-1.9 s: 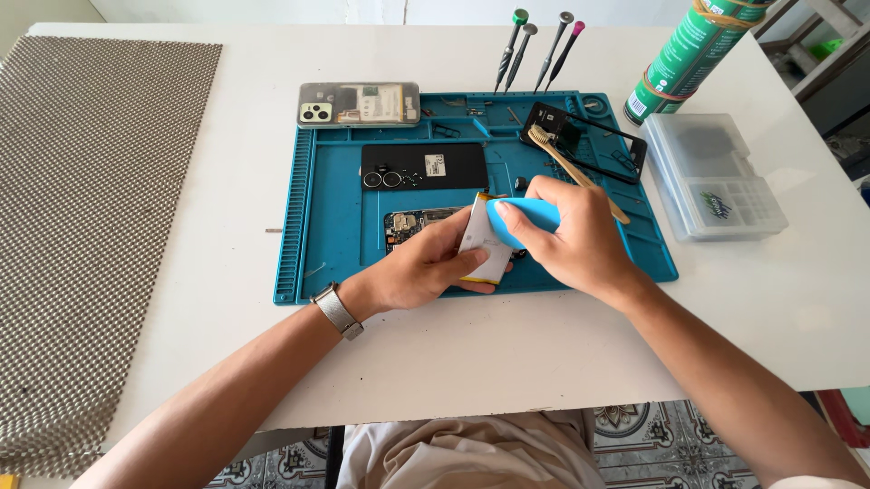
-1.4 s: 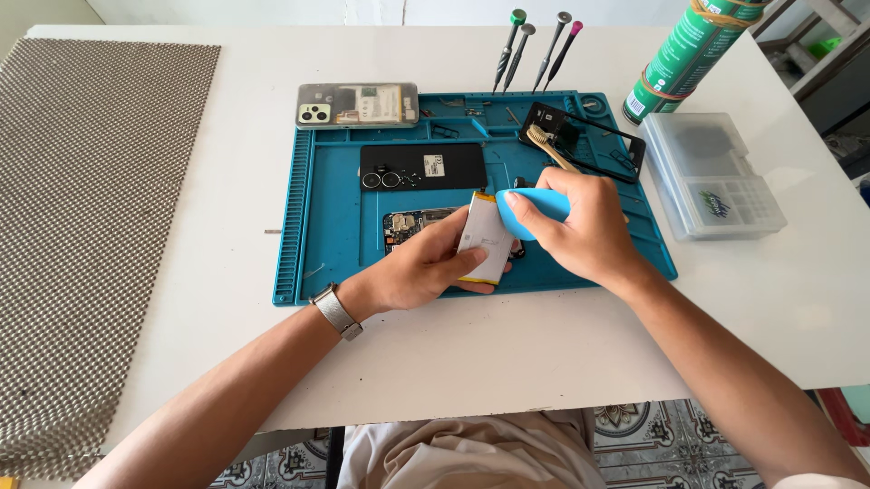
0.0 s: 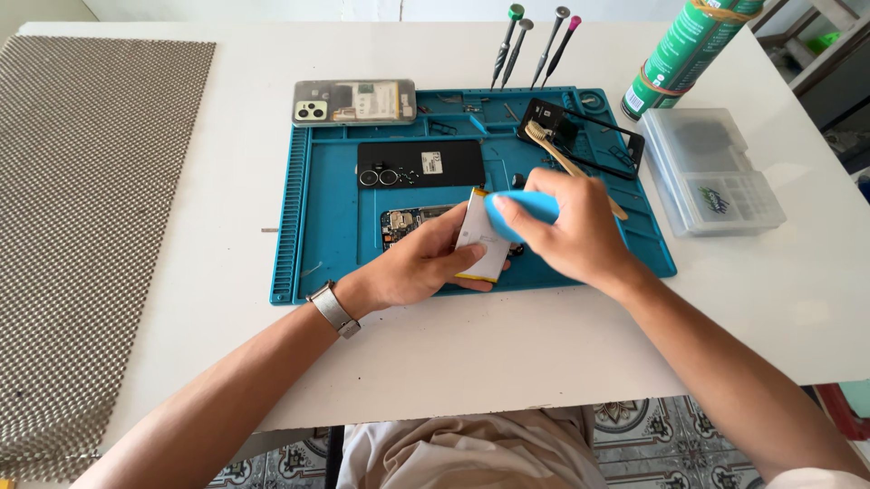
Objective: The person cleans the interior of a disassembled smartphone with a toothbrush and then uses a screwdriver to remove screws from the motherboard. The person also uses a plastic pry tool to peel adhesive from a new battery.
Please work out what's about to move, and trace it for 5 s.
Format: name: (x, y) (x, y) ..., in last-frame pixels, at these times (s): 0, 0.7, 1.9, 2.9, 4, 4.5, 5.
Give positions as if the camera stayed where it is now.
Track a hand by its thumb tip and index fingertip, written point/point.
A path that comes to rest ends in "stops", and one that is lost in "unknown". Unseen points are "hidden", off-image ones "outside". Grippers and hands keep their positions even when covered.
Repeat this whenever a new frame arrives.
white phone battery with yellow edges: (483, 236) (482, 238) (482, 235) (485, 243) (429, 218) (432, 224) (441, 230)
blue plastic pry tool: (522, 212) (520, 218) (517, 224) (527, 223) (526, 183) (536, 195) (515, 206)
left hand: (483, 245)/(504, 219) (483, 246)/(503, 218) (459, 211)/(493, 204) (490, 246)/(507, 229) (383, 148)/(482, 178) (399, 158)/(484, 180) (441, 180)/(479, 204)
right hand: (501, 204)/(530, 217) (500, 211)/(532, 222) (498, 238)/(512, 224) (508, 217)/(536, 232) (515, 192)/(534, 199) (530, 197)/(529, 202) (510, 213)/(497, 198)

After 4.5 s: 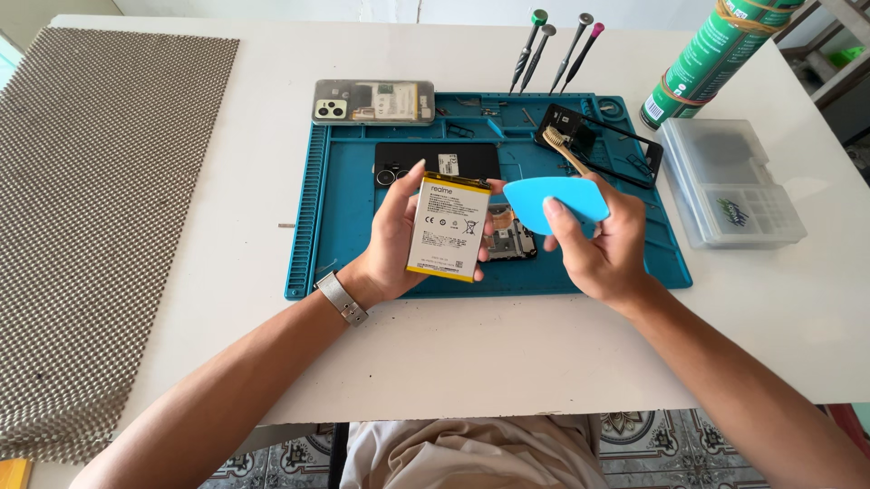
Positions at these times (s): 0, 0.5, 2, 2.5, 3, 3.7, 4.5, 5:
white phone battery with yellow edges: (449, 228) (456, 235) (458, 239) (457, 238) (456, 238) (457, 238) (459, 241) (462, 243)
blue plastic pry tool: (555, 202) (533, 213) (530, 225) (528, 225) (529, 226) (530, 223) (528, 228) (526, 232)
left hand: (418, 162)/(501, 185) (459, 185)/(495, 209) (470, 203)/(499, 212) (471, 202)/(496, 213) (471, 204)/(498, 213) (472, 202)/(495, 216) (476, 209)/(492, 224) (474, 208)/(491, 228)
right hand: (549, 204)/(547, 210) (528, 220)/(515, 205) (523, 234)/(514, 231) (521, 234)/(515, 231) (522, 237)/(516, 232) (526, 233)/(516, 225) (523, 235)/(515, 229) (522, 242)/(520, 238)

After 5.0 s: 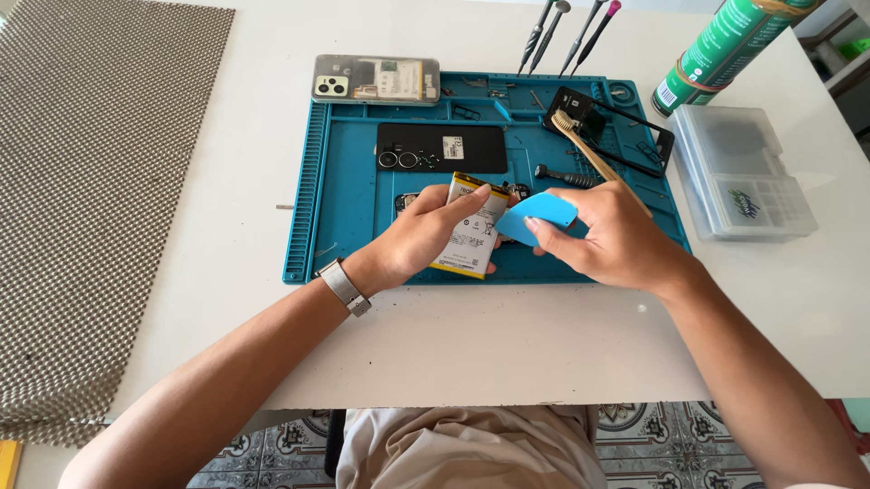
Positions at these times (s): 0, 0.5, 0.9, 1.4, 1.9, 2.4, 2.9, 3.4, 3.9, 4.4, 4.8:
blue plastic pry tool: (537, 217) (538, 212) (537, 216) (540, 211) (539, 207) (537, 214) (535, 218) (522, 247) (518, 248) stops
left hand: (483, 190)/(499, 212) (481, 189)/(496, 211) (481, 187)/(494, 210) (479, 186)/(491, 212) (481, 185)/(498, 213) (479, 185)/(493, 212) (479, 183)/(505, 207) (479, 176)/(506, 205) (473, 173)/(501, 204) stops
right hand: (532, 227)/(530, 223) (531, 222)/(529, 218) (530, 226)/(528, 223) (533, 222)/(536, 219) (532, 216)/(531, 209) (529, 225)/(530, 223) (530, 229)/(530, 231) (520, 265)/(516, 253) (514, 265)/(522, 256) (512, 270)/(511, 256) (512, 270)/(514, 255)

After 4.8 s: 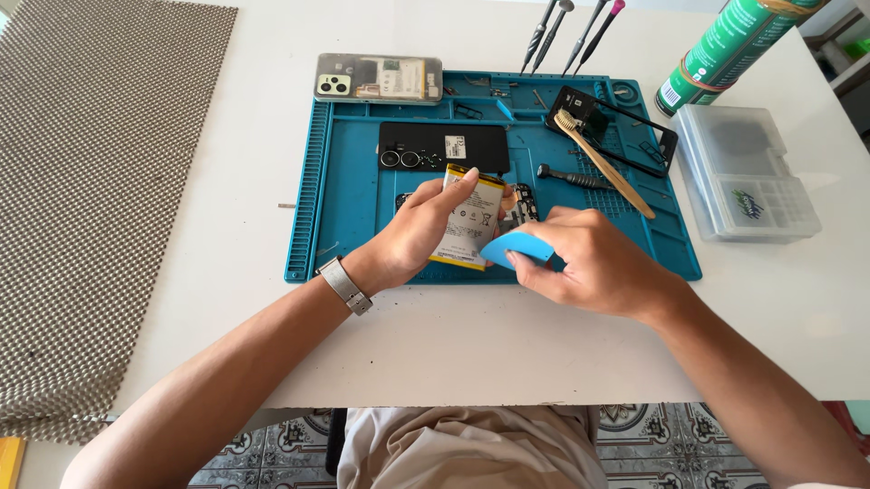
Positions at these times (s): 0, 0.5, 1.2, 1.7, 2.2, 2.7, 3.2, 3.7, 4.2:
white phone battery with yellow edges: (466, 219) (466, 219) (465, 222) (473, 235) (473, 234) (476, 236) (477, 237) (479, 240) (478, 245)
blue plastic pry tool: (518, 250) (525, 239) (497, 247) (496, 253) (495, 262) (488, 277) (488, 278) (485, 278) (514, 232)
left hand: (470, 172)/(499, 197) (472, 171)/(497, 198) (434, 146)/(510, 202) (457, 173)/(518, 212) (452, 169)/(512, 216) (455, 171)/(514, 221) (461, 174)/(516, 225) (465, 179)/(521, 223) (437, 164)/(524, 236)
right hand: (514, 270)/(516, 255) (522, 255)/(530, 245) (489, 262)/(481, 247) (493, 262)/(486, 250) (491, 278)/(481, 267) (486, 292)/(474, 278) (485, 293)/(478, 280) (487, 293)/(480, 277) (504, 241)/(497, 226)

